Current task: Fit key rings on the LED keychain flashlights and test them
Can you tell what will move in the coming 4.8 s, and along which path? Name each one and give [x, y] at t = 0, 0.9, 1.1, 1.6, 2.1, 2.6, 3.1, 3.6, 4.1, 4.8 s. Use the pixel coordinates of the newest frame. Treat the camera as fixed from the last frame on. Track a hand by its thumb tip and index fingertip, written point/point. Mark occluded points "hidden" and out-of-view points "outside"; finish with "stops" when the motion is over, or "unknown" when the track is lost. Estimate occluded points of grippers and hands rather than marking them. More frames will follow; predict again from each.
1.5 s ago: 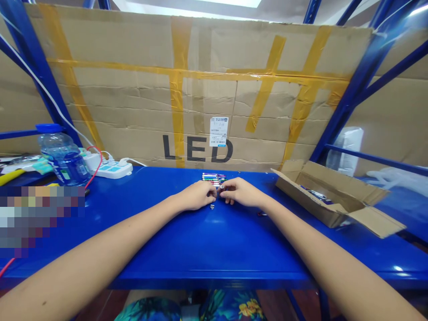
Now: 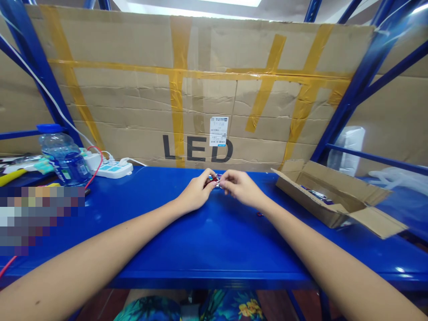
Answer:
left hand: [216, 183]/[217, 181] [217, 184]/[217, 187] [216, 183]/[216, 189] [216, 186]/[216, 188] [216, 182]/[216, 187] [218, 183]/[219, 186] [217, 183]/[216, 186] [218, 189]/[217, 191] [218, 186]/[218, 188] [218, 190]/[216, 192]
right hand: [220, 184]/[221, 186] [217, 182]/[225, 187] [217, 180]/[224, 185] [218, 184]/[222, 187] [218, 180]/[225, 185] [218, 180]/[226, 186] [218, 180]/[223, 185] [219, 185]/[225, 191] [228, 187]/[236, 191] [243, 208]/[260, 209]

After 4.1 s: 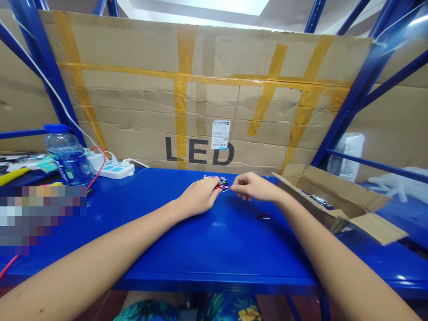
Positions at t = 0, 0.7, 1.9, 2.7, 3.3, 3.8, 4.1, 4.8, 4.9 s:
flashlight end cap with key ring clip: [264, 217] [257, 211] [225, 191] [225, 186] [225, 187] [225, 187] [226, 184] hidden hidden
left hand: [220, 189]/[220, 191] [221, 192]/[218, 195] [217, 190]/[220, 192] [217, 188]/[218, 184] [219, 191]/[222, 189] [220, 188]/[223, 186] [215, 184]/[217, 182] [221, 177]/[221, 183] [204, 159]/[218, 172]
right hand: [231, 190]/[238, 194] [245, 211]/[262, 213] [225, 189]/[223, 195] [230, 187]/[223, 193] [227, 189]/[220, 196] [227, 187]/[220, 193] [230, 182]/[228, 189] [221, 190]/[219, 195] [223, 187]/[222, 193]

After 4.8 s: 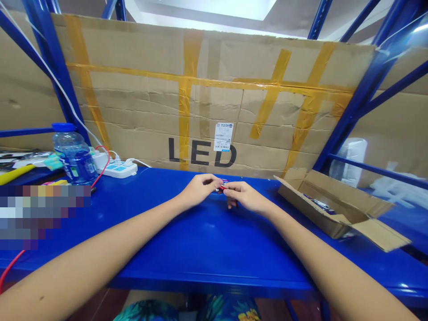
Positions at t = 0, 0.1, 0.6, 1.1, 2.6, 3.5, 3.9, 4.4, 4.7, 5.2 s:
left hand: [223, 178]/[223, 185] [207, 161]/[220, 174] [196, 156]/[214, 168] [198, 157]/[217, 171] [200, 158]/[219, 173] [200, 158]/[218, 173] [200, 159]/[218, 174] [201, 160]/[219, 175] [221, 181]/[223, 180] [214, 183]/[216, 184]
right hand: [223, 192]/[221, 197] [225, 189]/[223, 195] [230, 187]/[228, 194] [229, 189]/[228, 194] [230, 187]/[224, 193] [231, 185]/[229, 192] [231, 185]/[229, 193] [229, 186]/[228, 194] [225, 185]/[227, 194] [232, 189]/[231, 189]

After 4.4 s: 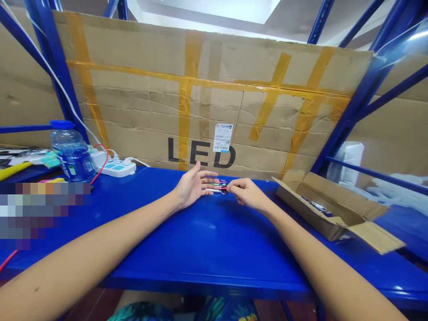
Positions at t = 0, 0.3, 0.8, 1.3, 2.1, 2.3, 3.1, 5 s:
red keychain flashlight: [221, 188] [220, 187] [218, 186] [220, 184] [210, 171] [210, 171] [212, 175] [212, 176]
flashlight end cap with key ring clip: hidden hidden [227, 192] [227, 191] [220, 172] [221, 172] [223, 177] [223, 179]
left hand: [199, 160]/[218, 176] [220, 181]/[221, 181] [213, 184]/[214, 184] [216, 182]/[215, 183] [206, 169]/[208, 170] [206, 170]/[207, 170] [208, 175]/[209, 174] [197, 185]/[195, 184]
right hand: [227, 187]/[226, 195] [223, 186]/[225, 195] [230, 189]/[229, 190] [226, 191]/[228, 195] [224, 170]/[219, 172] [226, 172]/[221, 173] [228, 176]/[223, 177] unknown

